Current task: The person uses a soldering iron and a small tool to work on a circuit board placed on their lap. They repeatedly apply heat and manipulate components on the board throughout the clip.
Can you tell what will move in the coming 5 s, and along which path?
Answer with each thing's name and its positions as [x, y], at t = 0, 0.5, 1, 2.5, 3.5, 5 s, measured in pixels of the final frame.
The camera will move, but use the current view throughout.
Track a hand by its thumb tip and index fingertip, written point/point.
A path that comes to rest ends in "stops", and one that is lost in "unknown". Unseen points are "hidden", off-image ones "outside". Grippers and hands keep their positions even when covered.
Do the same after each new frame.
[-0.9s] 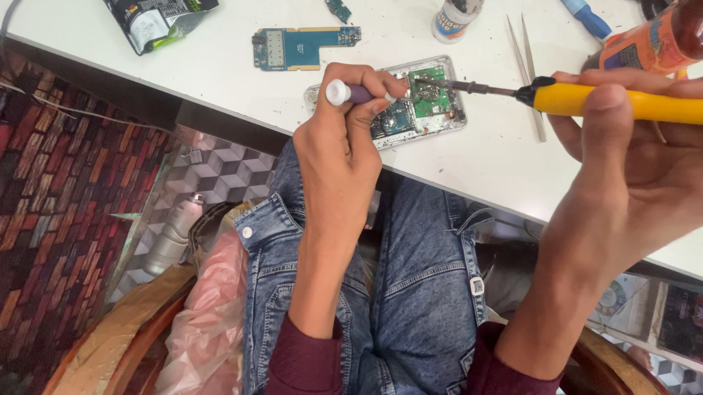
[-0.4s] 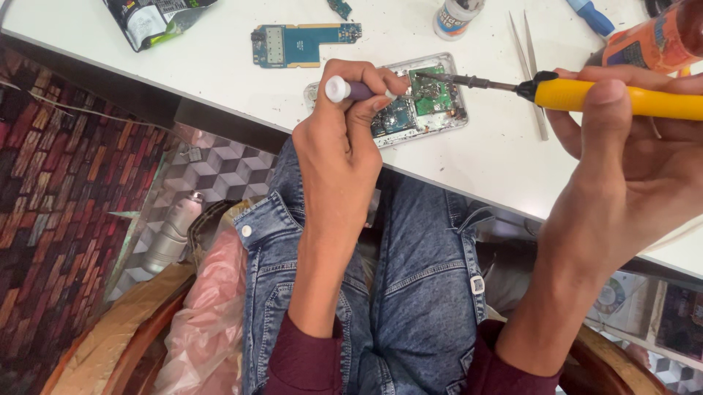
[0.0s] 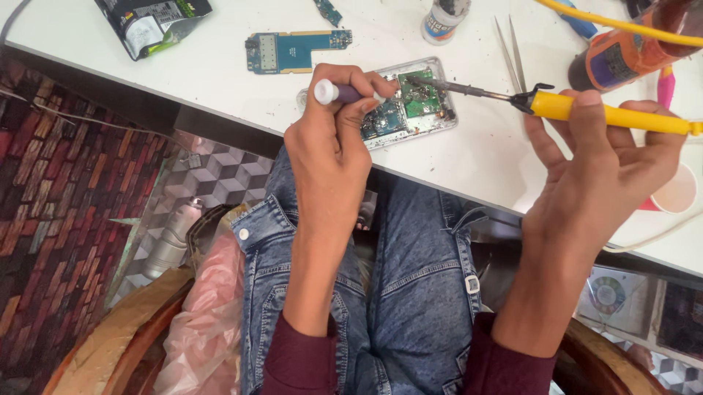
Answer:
yellow soldering iron: [562, 108] [562, 107] [584, 103] [557, 102] [585, 106] [590, 112]
right hand: [592, 100]/[642, 100] [602, 99]/[639, 104] [629, 101]/[616, 91] [588, 114]/[594, 100] [627, 118]/[620, 96] [630, 110]/[617, 101]

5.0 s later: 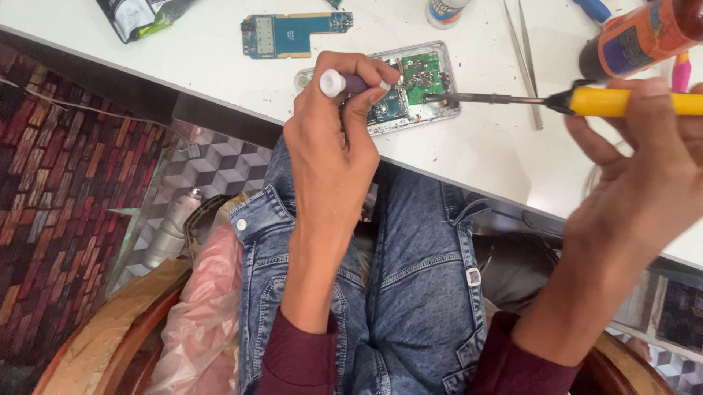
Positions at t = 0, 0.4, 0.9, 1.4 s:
yellow soldering iron: [600, 102] [609, 105] [613, 101] [620, 103]
right hand: [643, 99]/[629, 90] [662, 102]/[646, 99] [664, 95]/[640, 92] [675, 124]/[626, 116]

